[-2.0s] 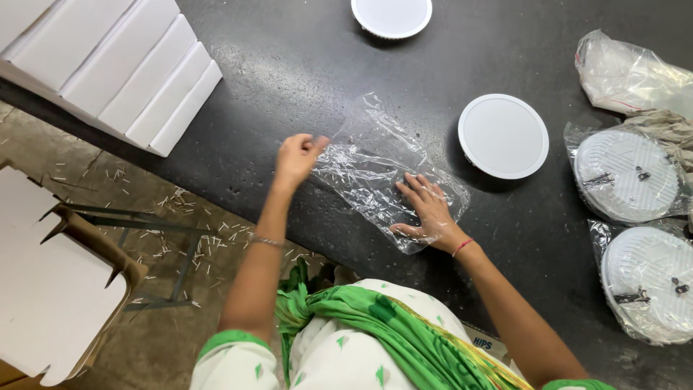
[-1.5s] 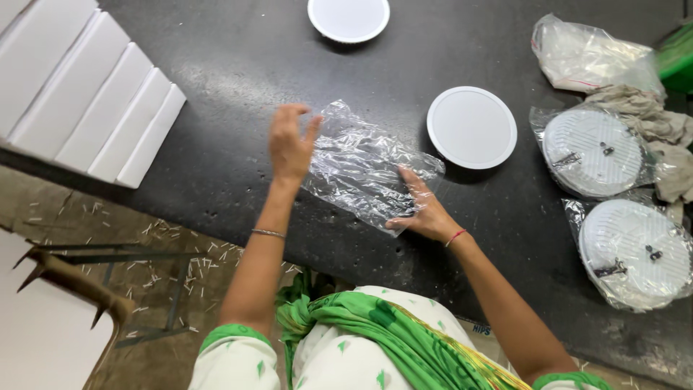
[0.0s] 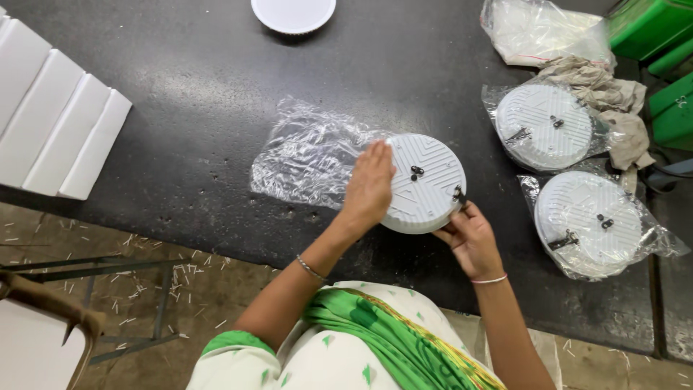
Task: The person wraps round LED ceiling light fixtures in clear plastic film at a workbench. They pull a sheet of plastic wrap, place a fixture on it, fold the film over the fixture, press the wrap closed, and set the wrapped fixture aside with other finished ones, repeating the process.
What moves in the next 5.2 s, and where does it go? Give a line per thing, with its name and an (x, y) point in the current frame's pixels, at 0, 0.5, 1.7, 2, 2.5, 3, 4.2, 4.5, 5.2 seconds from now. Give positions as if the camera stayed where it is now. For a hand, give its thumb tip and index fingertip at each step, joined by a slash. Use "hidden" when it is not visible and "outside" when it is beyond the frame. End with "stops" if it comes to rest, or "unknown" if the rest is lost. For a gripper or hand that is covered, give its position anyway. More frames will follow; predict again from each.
round white LED fixture: (419, 182) (379, 190) (388, 170) (373, 172) (352, 170) (342, 167) (374, 245) (378, 247) (374, 251)
clear plastic bag: (316, 155) (279, 124) (361, 140) (359, 156) (352, 166) (350, 167) (381, 231) (385, 233) (377, 237)
left hand: (394, 166)/(386, 142) (367, 162)/(362, 141) (416, 208)/(425, 176) (408, 211)/(421, 178) (423, 209)/(436, 187) (349, 197)/(370, 179) (378, 196)/(374, 182) (376, 197)/(372, 178) (381, 204)/(381, 173)
right hand: (455, 215)/(450, 203) (410, 227)/(403, 199) (414, 208)/(416, 183) (408, 197)/(398, 188) (396, 191)/(385, 186) (378, 193)/(371, 182) (393, 217)/(382, 203) (392, 212)/(383, 203) (393, 204)/(381, 204)

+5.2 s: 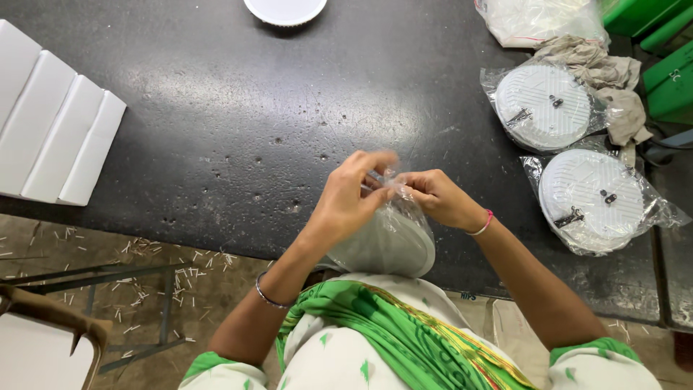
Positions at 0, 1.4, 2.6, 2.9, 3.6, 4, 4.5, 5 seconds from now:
round white LED fixture: (384, 238) (473, 185) (480, 181) stops
clear plastic bag: (387, 225) (468, 182) (475, 178) stops
round white LED fixture: (285, 9) (285, 9) (342, 162) stops
white woven sack: (514, 330) (514, 330) (514, 330) (514, 330) (514, 330) (514, 330) (514, 330) outside
left hand: (392, 190)/(391, 159) (293, 141)/(279, 118) (298, 152)/(303, 141) (278, 155)/(304, 154) (304, 169)/(305, 156) (291, 143)/(265, 114) (490, 351)/(512, 342) (473, 361)/(490, 344)
right hand: (401, 191)/(389, 192) (520, 218)/(514, 213) (455, 251)/(447, 242) (317, 230)/(310, 193) (363, 171)/(387, 144) (442, 276)/(451, 262) (474, 353)/(514, 352) outside

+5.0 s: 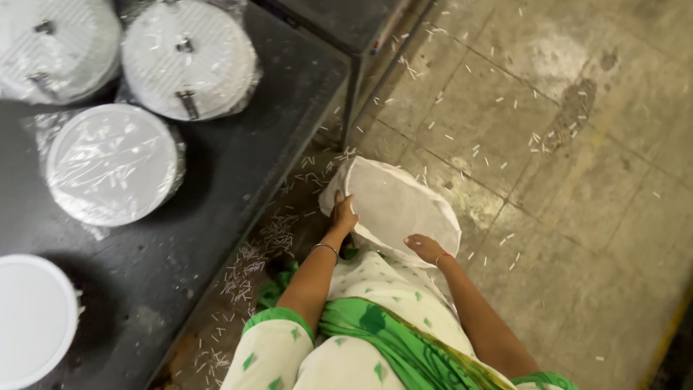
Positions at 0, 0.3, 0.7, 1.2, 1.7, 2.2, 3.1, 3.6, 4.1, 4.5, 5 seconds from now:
clear plastic bag: hidden hidden hidden (389, 137) (207, 171) outside outside outside outside outside outside
white woven sack: (395, 208) (428, 205) (420, 210) (366, 179) outside stops
left hand: (363, 209)/(357, 185) (389, 204)/(397, 175) (362, 177)/(371, 134) (336, 171)/(305, 138) (172, 205)/(196, 189) outside outside outside (5, 375)/outside outside outside
right hand: (395, 235)/(398, 235) (403, 210)/(404, 203) (387, 194)/(395, 168) (410, 120)/(411, 110) (278, 120)/(269, 76) outside outside outside outside outside outside

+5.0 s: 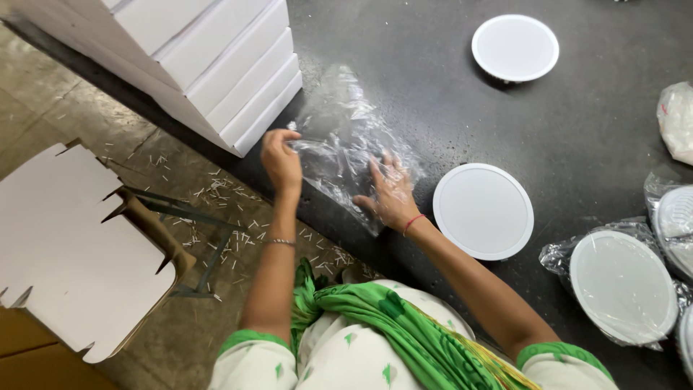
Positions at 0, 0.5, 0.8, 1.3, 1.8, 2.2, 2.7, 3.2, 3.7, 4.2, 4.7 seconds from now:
round white LED fixture: (483, 211) (483, 211) (483, 211) (532, 202) (471, 231) (450, 227) (478, 235) (455, 239) (461, 233) (455, 226) (423, 177)
clear plastic bag: (352, 146) (348, 155) (348, 156) (340, 152) (334, 149) (351, 158) (354, 165) (383, 179) (420, 171) (422, 193) (428, 183)
left hand: (285, 142)/(292, 132) (414, 238)/(391, 163) (405, 213)/(403, 161) (404, 189)/(381, 152) (382, 186)/(371, 160) (393, 183)/(388, 180) (407, 188)/(405, 181) (438, 204)/(434, 201) (475, 221)/(480, 194) (471, 223)/(481, 198) (443, 247)/(447, 203)
right hand: (356, 200)/(373, 159) (406, 219)/(400, 195) (458, 256)/(467, 223) (595, 206)/(575, 206) (530, 238)/(511, 229) (508, 232)/(491, 229) (546, 247)/(525, 239) (515, 243)/(495, 237) (516, 240)/(501, 240) (495, 241)/(483, 232) (457, 195)/(451, 188)

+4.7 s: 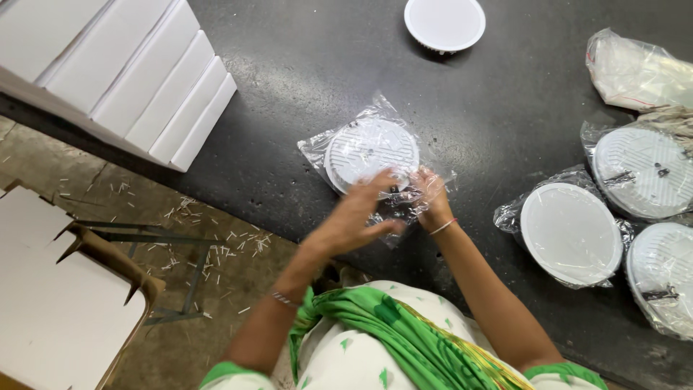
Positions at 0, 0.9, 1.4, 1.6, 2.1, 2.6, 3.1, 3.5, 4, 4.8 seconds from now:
round white LED fixture: (371, 160) (380, 155) (418, 237) (422, 241) (421, 249) (427, 253) (426, 257) (429, 257) (480, 251) (580, 229)
clear plastic bag: (375, 166) (385, 154) (424, 217) (426, 227) (424, 235) (435, 238) (428, 245) (431, 248) (482, 252) (569, 222)
left hand: (397, 226)/(395, 183) (404, 184)/(409, 179) (392, 173)/(396, 181) (405, 180)/(402, 184) (413, 185)/(409, 179) (467, 267)/(458, 208) (433, 219)/(429, 192) (413, 216)/(430, 213) (424, 192)/(426, 168) (408, 181)/(410, 178)
right hand: (411, 173)/(404, 167) (422, 164)/(421, 157) (445, 190)/(431, 186) (448, 204)/(428, 196) (438, 219)/(426, 207) (435, 211)/(424, 200) (434, 204)/(430, 204) (435, 206)/(431, 210) (519, 298)/(536, 278) (542, 233)/(554, 218)

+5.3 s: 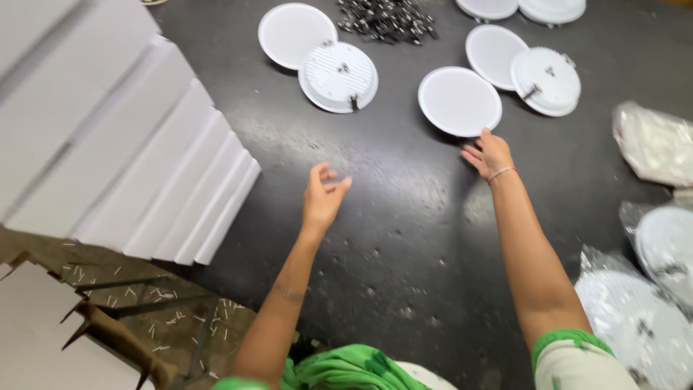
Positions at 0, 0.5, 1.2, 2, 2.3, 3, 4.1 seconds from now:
round white LED fixture: (459, 102) (456, 99) (456, 99) (510, 235) stops
round white LED fixture: (338, 77) (335, 74) (306, 49) (369, 229) (374, 280) (434, 318) (454, 325)
round white LED fixture: (296, 35) (296, 35) (288, 30) (368, 192) (372, 205) stops
left hand: (350, 178)/(326, 160) (320, 61)/(286, 69) (296, 44)/(270, 54) (345, 238)/(327, 227) (355, 291)/(339, 268) (384, 324)/(379, 303) (384, 289)/(382, 276)
right hand: (482, 122)/(482, 129) (463, 122)/(469, 125) (471, 122)/(472, 129) (481, 289)/(468, 294) (452, 282)/(436, 282) (470, 326)/(490, 295) (484, 336)/(509, 305)

